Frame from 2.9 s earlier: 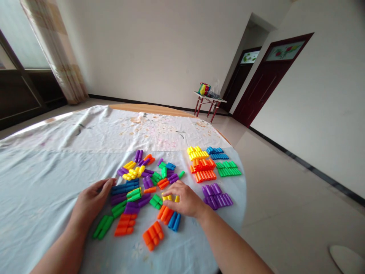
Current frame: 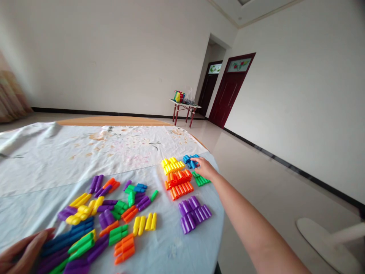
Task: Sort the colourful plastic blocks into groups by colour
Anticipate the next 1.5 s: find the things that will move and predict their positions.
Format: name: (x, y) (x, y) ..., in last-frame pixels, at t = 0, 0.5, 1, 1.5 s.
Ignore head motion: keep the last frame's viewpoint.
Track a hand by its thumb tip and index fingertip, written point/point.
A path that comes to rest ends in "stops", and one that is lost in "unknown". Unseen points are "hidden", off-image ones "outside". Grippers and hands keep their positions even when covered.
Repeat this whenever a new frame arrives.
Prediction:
right hand: (196, 170)/(189, 161) (196, 167)/(189, 161) (197, 167)/(191, 162) (155, 187)/(149, 184)

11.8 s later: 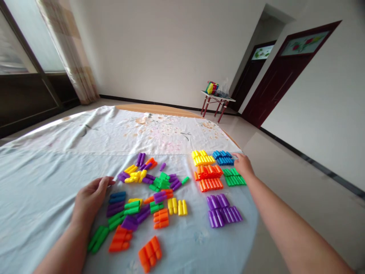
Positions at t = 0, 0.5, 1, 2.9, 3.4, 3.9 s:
purple two-tube block: (176, 185) (176, 185) (176, 185) (205, 213) (217, 216) (217, 216)
right hand: (237, 160)/(230, 154) (179, 182)/(171, 179) (177, 191)/(167, 184) (208, 228)/(204, 211) (233, 223)/(226, 209) (230, 214)/(224, 206)

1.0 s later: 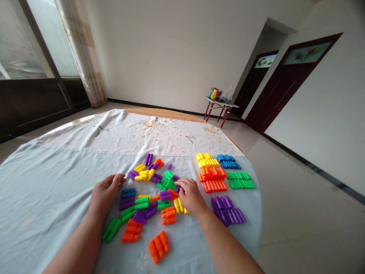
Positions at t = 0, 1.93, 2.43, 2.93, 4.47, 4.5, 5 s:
purple two-tube block: (178, 188) (210, 212) (221, 216) stops
purple tube block: (165, 196) (165, 196) (165, 196) (165, 196) (167, 197) (167, 197) (178, 238)
right hand: (183, 190)/(173, 184) (213, 225)/(210, 209) (237, 223)/(230, 209) (235, 213)/(228, 205) (168, 204)/(166, 195) (169, 205)/(167, 195) (185, 239)/(177, 230)

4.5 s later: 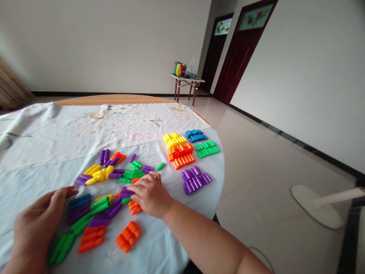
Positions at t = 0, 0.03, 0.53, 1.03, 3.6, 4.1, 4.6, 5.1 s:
purple tube block: (127, 192) (127, 192) (143, 225) (146, 225) (203, 177) (202, 181) stops
left hand: (65, 193)/(72, 191) (65, 193)/(72, 191) (63, 194)/(69, 192) (57, 204)/(64, 199) unknown
right hand: (129, 199)/(126, 190) (130, 199)/(127, 190) (152, 223)/(141, 219) (152, 229)/(140, 220) (211, 183)/(198, 172) (163, 195)/(152, 194) (118, 214)/(106, 211) (118, 264)/(113, 240)

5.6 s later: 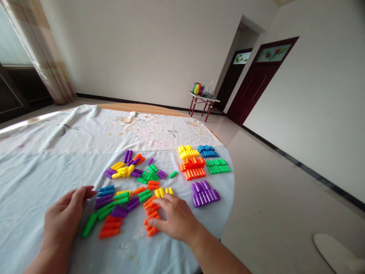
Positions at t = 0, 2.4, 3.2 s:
orange three-tube block: (152, 224) (194, 169) (193, 170)
right hand: (148, 227)/(150, 207) (198, 173)/(191, 168) (156, 208)/(150, 203)

